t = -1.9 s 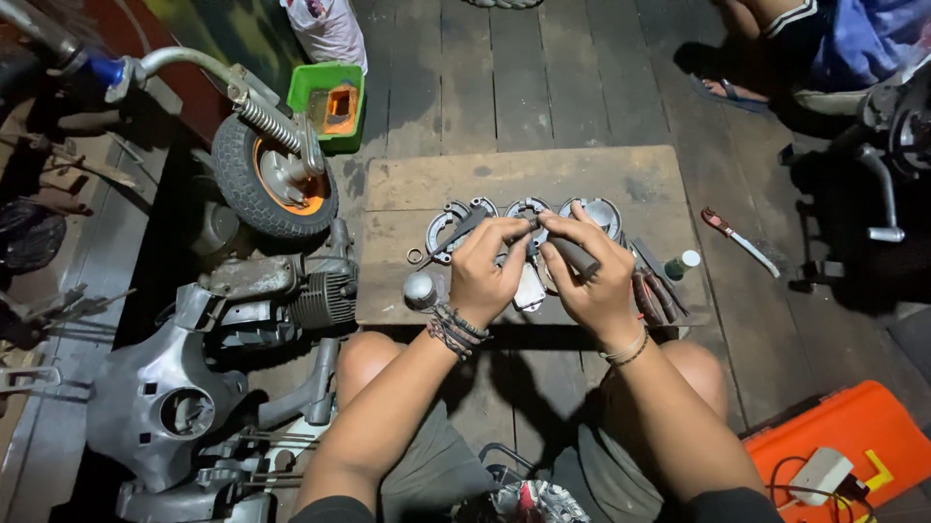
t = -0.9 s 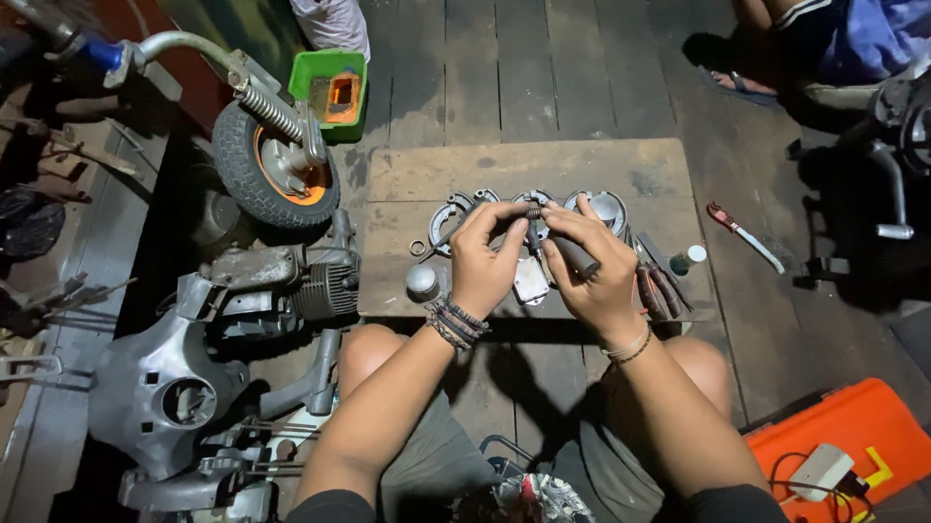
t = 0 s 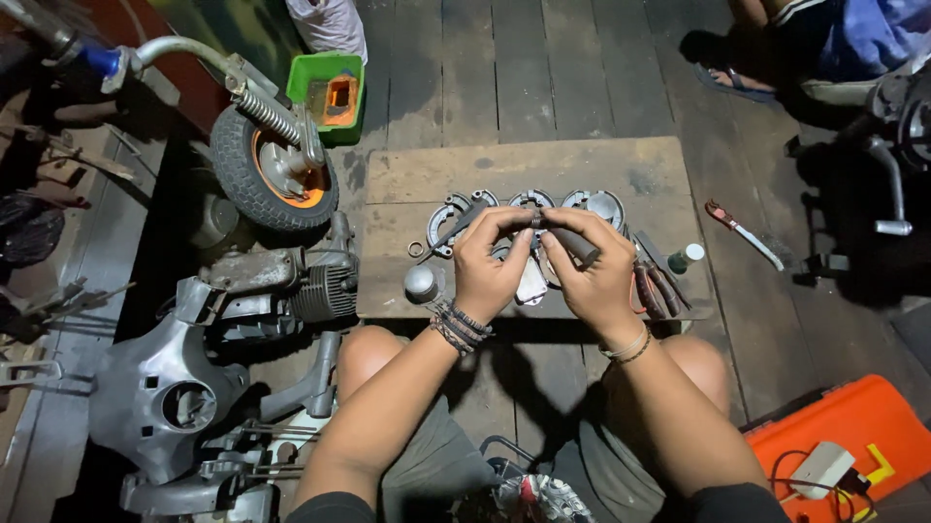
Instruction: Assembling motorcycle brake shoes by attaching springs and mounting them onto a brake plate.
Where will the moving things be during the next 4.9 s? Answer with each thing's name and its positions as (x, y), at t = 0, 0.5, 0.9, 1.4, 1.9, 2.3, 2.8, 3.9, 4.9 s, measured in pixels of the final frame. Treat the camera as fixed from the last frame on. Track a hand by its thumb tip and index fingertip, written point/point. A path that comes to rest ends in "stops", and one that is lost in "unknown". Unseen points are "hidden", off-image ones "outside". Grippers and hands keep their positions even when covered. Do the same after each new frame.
small dark coil spring: (534, 218) (528, 214) (531, 217) (528, 215) (516, 212) stops
screwdriver with dark brown handle: (572, 243) (562, 250) (561, 250) (561, 253) (550, 253) stops
left hand: (528, 226)/(530, 216) (523, 224)/(523, 210) (524, 224)/(523, 217) (520, 222)/(521, 216) (512, 216)/(508, 212) (509, 215)/(503, 208) (513, 217)/(506, 212) (514, 220)/(511, 216) (514, 222)/(513, 217)
right hand: (546, 232)/(547, 218) (535, 235)/(536, 219) (536, 234)/(539, 215) (536, 241)/(540, 219) stops

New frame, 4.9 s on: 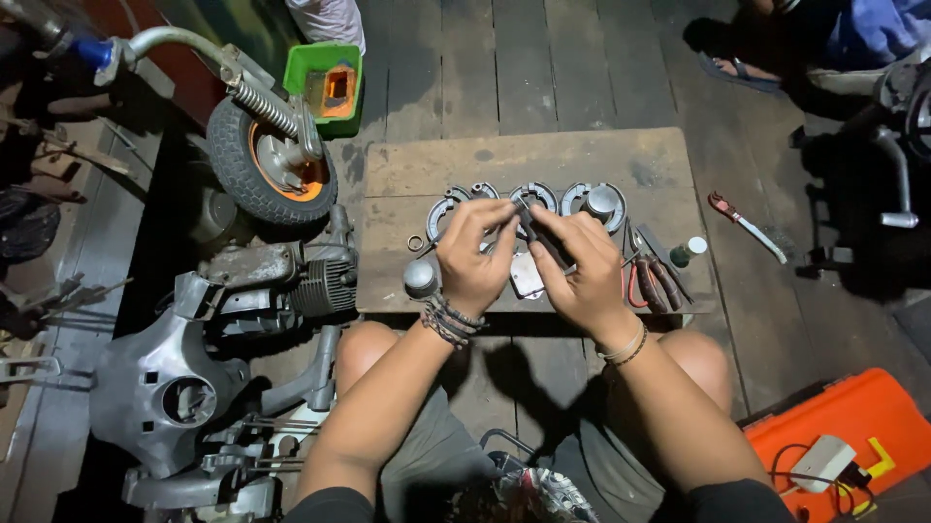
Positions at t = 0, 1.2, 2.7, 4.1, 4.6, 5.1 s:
small dark coil spring: (519, 206) (522, 211) (526, 215) (529, 216) (531, 222) (531, 226)
left hand: (514, 216)/(512, 211) (521, 224)/(520, 219) (529, 229)/(528, 224) (531, 232)/(532, 227) (531, 230)/(522, 201) (521, 224)/(532, 231)
right hand: (533, 241)/(532, 208) (535, 241)/(535, 208) (531, 241)/(533, 207) (540, 236)/(541, 220) stops

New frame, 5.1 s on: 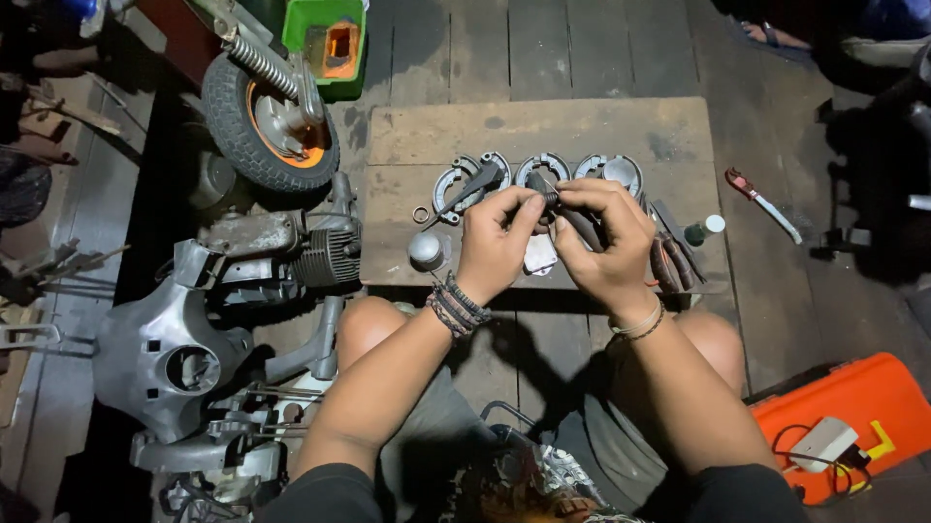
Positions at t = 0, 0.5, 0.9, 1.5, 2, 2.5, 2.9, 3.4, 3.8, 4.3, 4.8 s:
left hand: (537, 197)/(548, 205) (531, 196)/(538, 190) (538, 201)/(543, 192) (534, 195)/(539, 185) (548, 206)/(550, 193) (535, 198)/(540, 184) (537, 203)/(539, 188) (537, 205)/(540, 186) (534, 201)/(537, 183) (549, 212)/(548, 197) (543, 205)/(543, 190)

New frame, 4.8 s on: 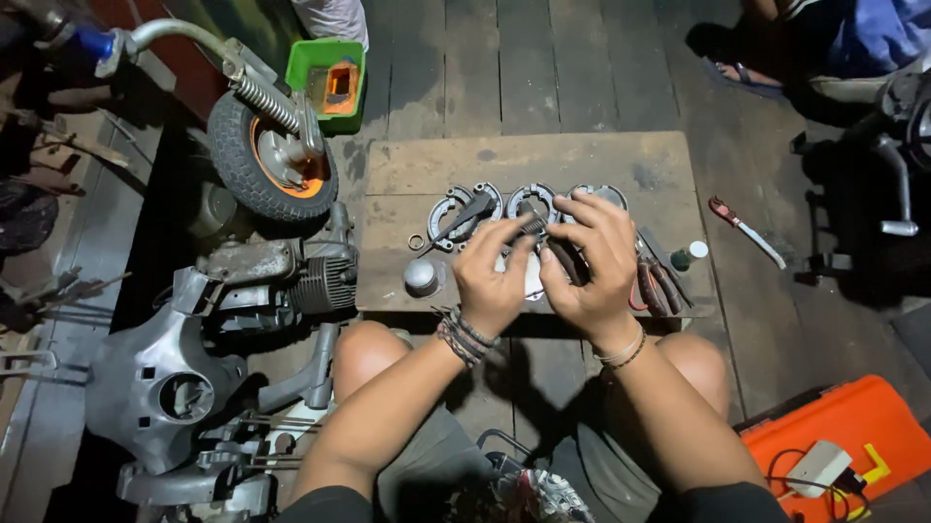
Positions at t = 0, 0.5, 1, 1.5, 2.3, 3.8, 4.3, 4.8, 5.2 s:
left hand: (531, 234)/(530, 220) (527, 230)/(527, 216) (532, 233)/(534, 218) (530, 232)/(536, 227) (512, 222)/(517, 238) (530, 236)/(510, 231) (523, 229)/(506, 226) (535, 235)/(520, 237) (521, 229)/(509, 230)

